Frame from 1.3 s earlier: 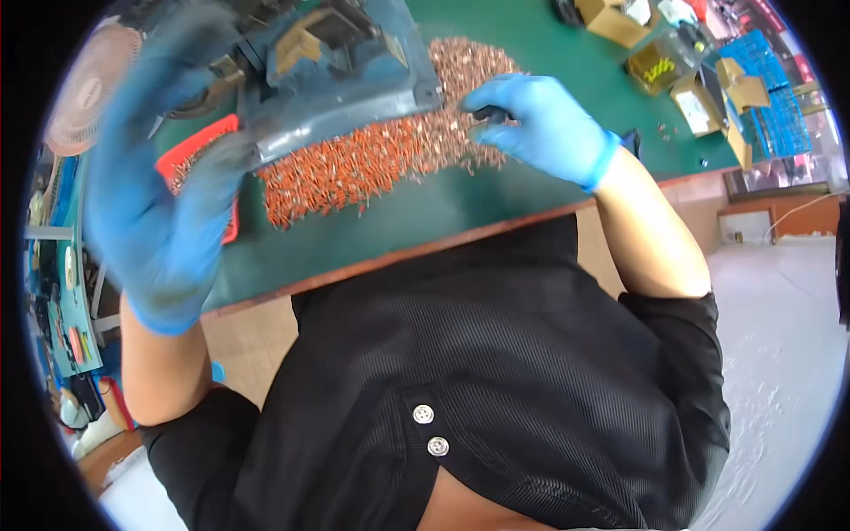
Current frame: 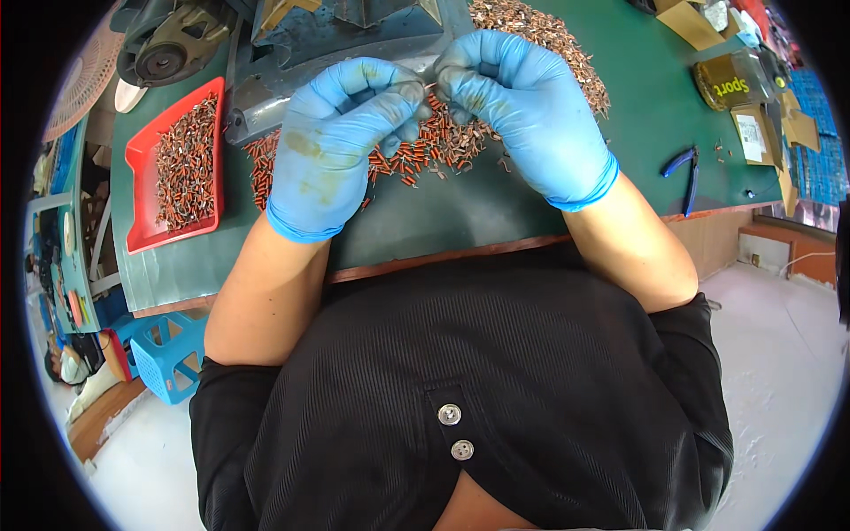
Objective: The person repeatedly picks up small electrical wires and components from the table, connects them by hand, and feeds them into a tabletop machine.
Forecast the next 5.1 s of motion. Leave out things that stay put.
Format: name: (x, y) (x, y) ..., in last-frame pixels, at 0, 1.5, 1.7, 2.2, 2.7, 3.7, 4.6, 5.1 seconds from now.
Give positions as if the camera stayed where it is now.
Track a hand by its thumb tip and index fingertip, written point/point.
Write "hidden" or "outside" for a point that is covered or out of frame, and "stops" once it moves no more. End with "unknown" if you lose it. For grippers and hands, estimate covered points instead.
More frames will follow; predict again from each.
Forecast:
short copper wire with metal terminal: (430, 86) (416, 87) (413, 92) (421, 117) (405, 120) (361, 128) outside outside
small orange coil component: hidden hidden hidden hidden hidden (369, 144) outside outside
left hand: (402, 97)/(412, 84) (405, 97)/(407, 74) (395, 120)/(392, 101) (357, 212)/(355, 195) (375, 226)/(375, 219) (331, 152)/(353, 131) outside outside
right hand: (440, 88)/(433, 81) (426, 98)/(418, 88) (420, 98)/(405, 95) (434, 124)/(436, 119) (440, 125)/(437, 113) (392, 139)/(391, 115) outside outside

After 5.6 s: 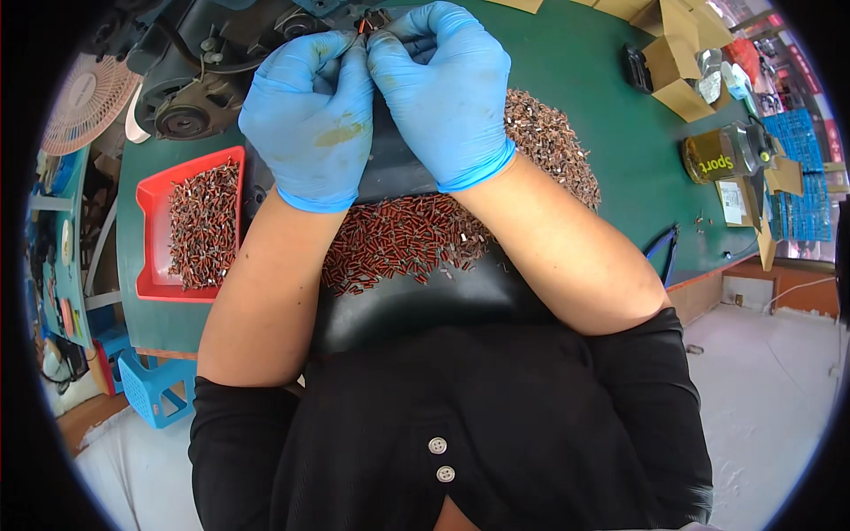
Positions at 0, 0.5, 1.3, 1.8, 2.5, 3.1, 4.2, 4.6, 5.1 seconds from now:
short copper wire with metal terminal: hidden hidden (503, 252) (496, 260) (475, 280) (467, 296) (478, 301) (482, 303) (473, 271)
left hand: (352, 49)/(342, 42) (218, 231)/(211, 224) (490, 280)/(487, 258) (478, 273)/(483, 255) (466, 298)/(466, 280) (457, 305)/(458, 286) (455, 329)/(457, 321) (458, 325)/(457, 320) (462, 308)/(460, 293)
right hand: (384, 37)/(398, 35) (489, 249)/(490, 233) (510, 260)/(504, 245) (499, 274)/(498, 250) (479, 300)/(467, 275) (472, 312)/(459, 290) (488, 317)/(482, 302) (490, 305)/(487, 296) (482, 286)/(485, 275)

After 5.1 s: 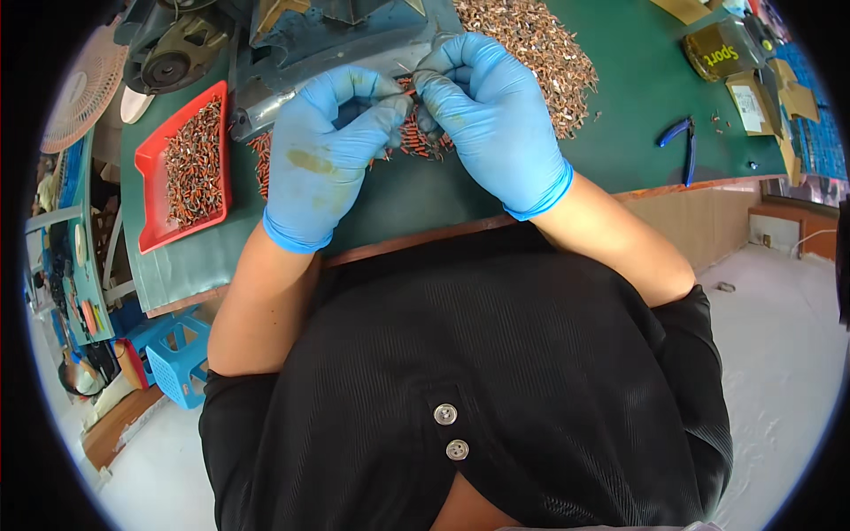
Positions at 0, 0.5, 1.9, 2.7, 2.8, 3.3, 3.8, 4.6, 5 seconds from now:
short copper wire with metal terminal: (406, 70) outside outside hidden hidden hidden hidden hidden hidden
small orange coil component: (408, 93) outside outside hidden hidden hidden hidden hidden hidden
short copper wire with metal terminal: hidden hidden hidden hidden hidden (443, 79) (431, 86) (419, 86) (404, 90)
left hand: (397, 107)/(393, 94) outside outside (319, 145)/(317, 127) (386, 151)/(387, 132) (428, 106)/(424, 96) (409, 95)/(422, 88) (405, 110)/(410, 95) (400, 113)/(407, 98)
right hand: (419, 84)/(424, 78) outside outside (453, 100)/(452, 88) (449, 98)/(447, 92) (461, 90)/(454, 76) (443, 94)/(431, 69) (429, 94)/(419, 71) (419, 99)/(408, 76)

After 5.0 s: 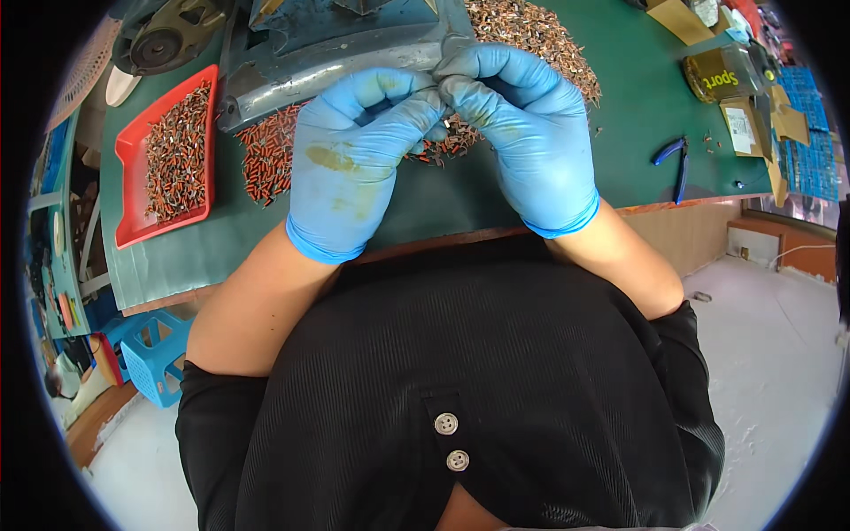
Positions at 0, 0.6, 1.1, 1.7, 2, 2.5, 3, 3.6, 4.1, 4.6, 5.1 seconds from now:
short copper wire with metal terminal: (437, 82) (438, 109) (426, 113) (412, 117) (394, 66) outside outside outside hidden hidden hidden
small orange coil component: hidden hidden hidden hidden (402, 89) outside outside outside hidden hidden hidden
left hand: (431, 108)/(437, 92) (412, 123)/(413, 100) (396, 171)/(398, 160) (393, 136)/(392, 129) (386, 96)/(388, 83) outside outside outside (167, 75)/(160, 75) (389, 90)/(384, 64) (475, 74)/(475, 59)
right hand: (455, 95)/(444, 67) (452, 117)/(450, 112) (462, 135)/(462, 128) (433, 129)/(429, 114) (414, 81)/(419, 69) outside outside outside (480, 71)/(474, 52) (504, 78)/(496, 64) (507, 64)/(496, 40)

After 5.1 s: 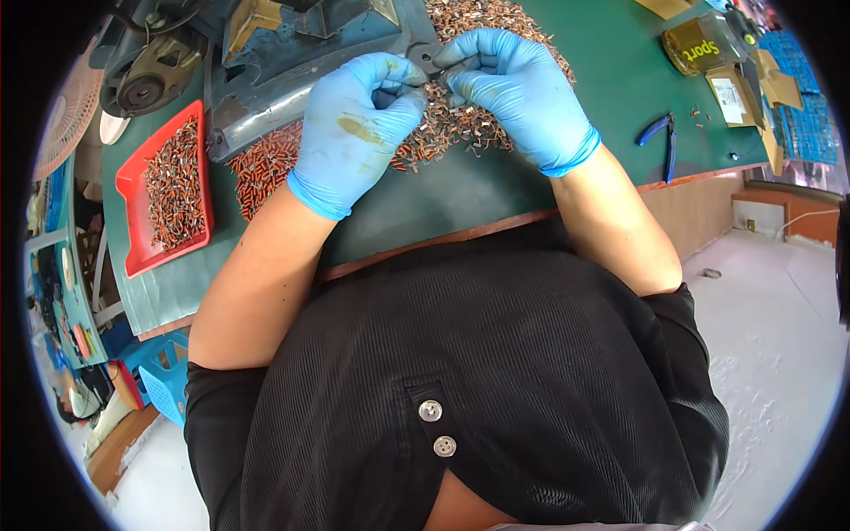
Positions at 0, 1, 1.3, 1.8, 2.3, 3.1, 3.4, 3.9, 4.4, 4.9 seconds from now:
short copper wire with metal terminal: (437, 72) (423, 73) (411, 70) (404, 81) (419, 109) (404, 137) (399, 146) (347, 112) outside outside
small orange coil component: hidden hidden hidden hidden hidden hidden hidden (355, 140) outside outside
left hand: (419, 98)/(419, 82) (416, 88)/(415, 69) (388, 80)/(397, 67) (380, 87)/(395, 72) (351, 165)/(351, 158) (351, 185)/(350, 180) (345, 184)/(347, 173) (338, 155)/(341, 126) outside outside
right hand: (447, 84)/(436, 61) (434, 87)/(428, 72) (425, 83)/(417, 56) (416, 98)/(410, 83) (438, 124)/(435, 117) (418, 142)/(414, 129) (408, 156)/(405, 143) (360, 126)/(361, 106) outside outside

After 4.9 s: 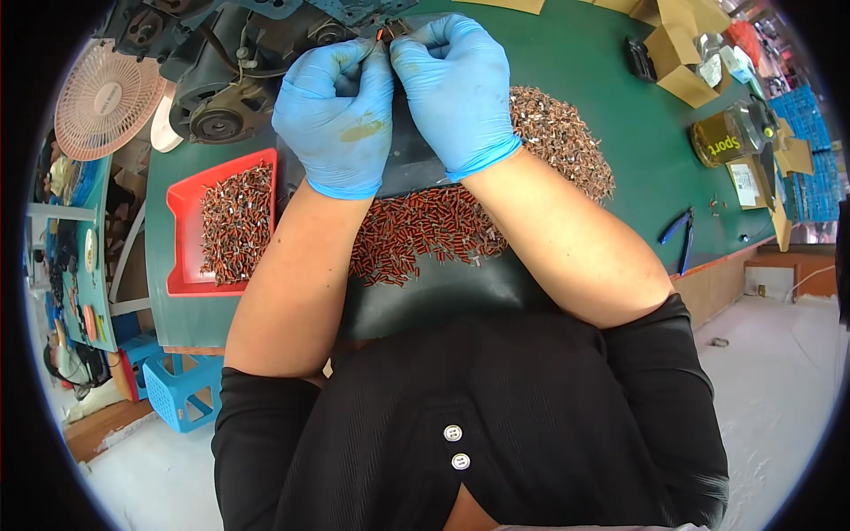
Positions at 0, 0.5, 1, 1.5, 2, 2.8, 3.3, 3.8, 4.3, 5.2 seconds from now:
small orange coil component: (380, 35) (384, 30) (322, 127) hidden hidden hidden hidden hidden hidden hidden
short copper wire with metal terminal: hidden hidden hidden hidden (548, 238) (521, 261) hidden hidden hidden (410, 79)
left hand: (377, 52)/(367, 51) (378, 50)/(371, 43) (316, 146)/(304, 138) (357, 227)/(348, 210) (544, 257)/(538, 238) (506, 265)/(509, 258) (436, 305)/(441, 297) (436, 307)/(438, 300) (452, 309)/(450, 301) (381, 109)/(373, 104)
right hand: (398, 45)/(412, 49) (394, 42)/(411, 45) (508, 167)/(511, 155) (548, 227)/(543, 214) (555, 243)/(550, 223) (527, 269)/(523, 263) (505, 284)/(504, 277) (502, 285)/(499, 276) (494, 287)/(492, 282) (423, 103)/(422, 98)

